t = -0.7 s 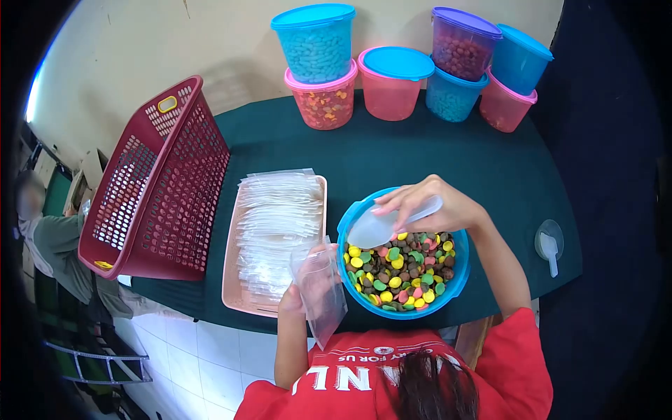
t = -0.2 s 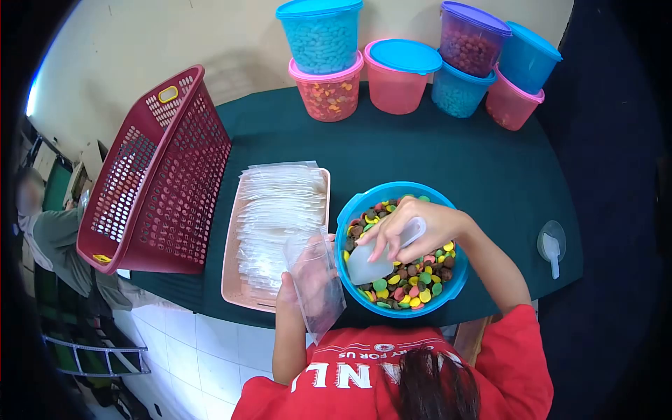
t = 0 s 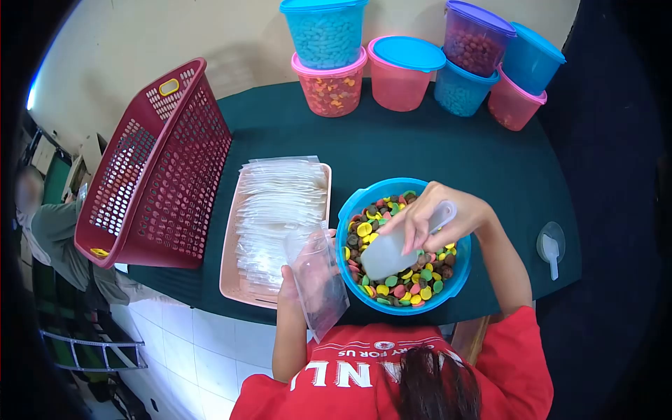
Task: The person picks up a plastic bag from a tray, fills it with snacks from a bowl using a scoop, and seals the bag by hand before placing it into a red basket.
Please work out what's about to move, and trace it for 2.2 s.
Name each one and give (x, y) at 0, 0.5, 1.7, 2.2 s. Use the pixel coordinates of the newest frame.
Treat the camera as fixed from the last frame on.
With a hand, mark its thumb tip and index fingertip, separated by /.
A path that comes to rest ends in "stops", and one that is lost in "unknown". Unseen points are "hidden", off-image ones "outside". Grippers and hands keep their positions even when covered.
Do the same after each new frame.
clear plastic bag: (318, 280) (317, 282) (324, 311) (301, 345)
translucent white plastic scoop: (401, 246) (417, 276) (463, 223) (465, 282)
left hand: (280, 269)/(329, 231) (279, 269)/(328, 230) (306, 344)/(343, 276) (266, 373)/(334, 333)
right hand: (427, 247)/(430, 245) (437, 286)/(441, 278) (460, 234)/(470, 224) (475, 272)/(478, 275)

